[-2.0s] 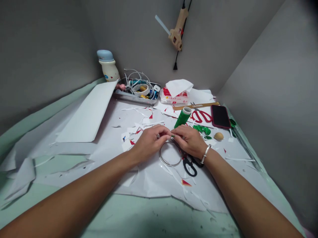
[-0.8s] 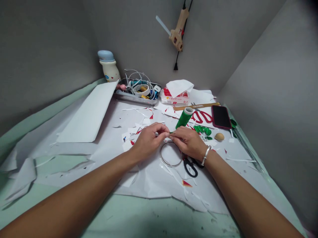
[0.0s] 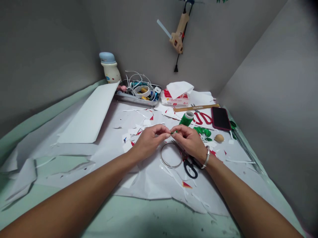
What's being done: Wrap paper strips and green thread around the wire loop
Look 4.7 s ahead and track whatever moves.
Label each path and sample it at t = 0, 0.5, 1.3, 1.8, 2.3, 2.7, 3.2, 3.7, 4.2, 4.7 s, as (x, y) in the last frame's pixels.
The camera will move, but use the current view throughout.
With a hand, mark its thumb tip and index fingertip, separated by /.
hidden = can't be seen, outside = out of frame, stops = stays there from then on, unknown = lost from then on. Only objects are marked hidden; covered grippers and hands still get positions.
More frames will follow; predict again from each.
small green thread-wrapped wire and paper strip: (172, 133) (170, 132) (171, 131) (170, 131) (168, 131) (166, 132) (172, 137) (173, 139) (171, 140) (171, 140)
left hand: (169, 134)/(170, 136) (167, 134)/(169, 134) (168, 137)/(167, 129) (166, 132)/(167, 134) (165, 131)/(165, 134) (162, 133)/(163, 135) (166, 137)/(168, 139) (168, 140)/(170, 143) stops
right hand: (172, 134)/(171, 133) (171, 134)/(170, 136) (170, 133)/(169, 134) (170, 133)/(170, 134) (171, 132)/(169, 134) (169, 139)/(165, 140) (173, 137)/(169, 138) stops

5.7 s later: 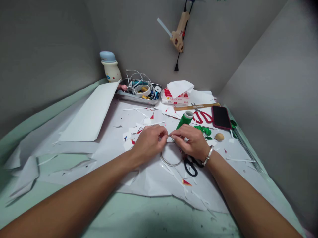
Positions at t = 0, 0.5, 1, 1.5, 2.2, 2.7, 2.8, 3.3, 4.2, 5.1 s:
right hand: (174, 137)/(170, 139) (172, 140)/(169, 141) (176, 135)/(173, 137) (175, 134)/(173, 137) (176, 132)/(174, 134) (175, 132)/(173, 135) (175, 132)/(173, 134) (172, 139)/(168, 141) (174, 135)/(171, 137) (175, 134)/(172, 136)

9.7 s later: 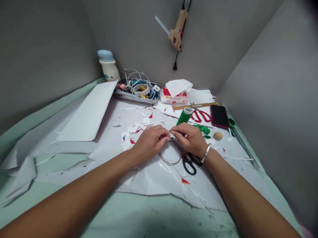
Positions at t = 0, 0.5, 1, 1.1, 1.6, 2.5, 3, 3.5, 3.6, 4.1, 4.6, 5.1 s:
small green thread-wrapped wire and paper strip: (172, 138) (172, 137) (171, 137) (174, 138) (171, 134) (172, 138) (167, 133) (168, 135) (168, 135) (171, 137) (168, 136) (168, 133)
right hand: (173, 133)/(170, 135) (174, 133)/(170, 135) (174, 133)/(171, 135) (174, 131)/(172, 134) (172, 135)/(169, 137) (173, 132)/(169, 134) (171, 138)/(168, 141) (173, 133)/(171, 136) (173, 134)/(171, 136) (172, 134)/(169, 136) (173, 135)/(169, 137) (170, 138)/(167, 140)

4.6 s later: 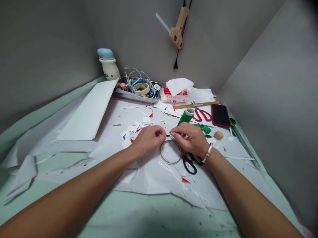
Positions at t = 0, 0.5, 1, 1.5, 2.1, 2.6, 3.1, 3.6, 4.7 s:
right hand: (173, 134)/(169, 136) (171, 137)/(167, 139) (173, 133)/(170, 134) (170, 140)/(166, 142) (174, 133)/(170, 135) (169, 141)/(166, 141) (171, 138)/(168, 141) (173, 132)/(170, 135) (171, 131)/(169, 134)

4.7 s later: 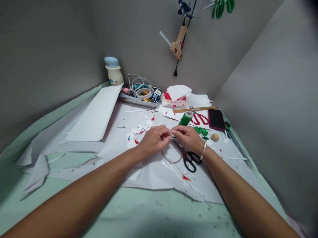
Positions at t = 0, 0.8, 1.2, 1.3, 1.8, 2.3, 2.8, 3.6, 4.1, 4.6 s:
left hand: (169, 138)/(171, 140) (167, 134)/(168, 136) (167, 132)/(168, 134) (165, 133)/(167, 135) (168, 133)/(169, 135) (170, 136)/(172, 138) (170, 136)/(172, 138) (166, 135)/(169, 137) stops
right hand: (173, 132)/(170, 135) (173, 132)/(170, 134) (171, 138)/(168, 141) (170, 141)/(167, 142) (173, 138)/(170, 140) (175, 134)/(172, 137) (175, 135)/(172, 137) (173, 139)/(170, 140) stops

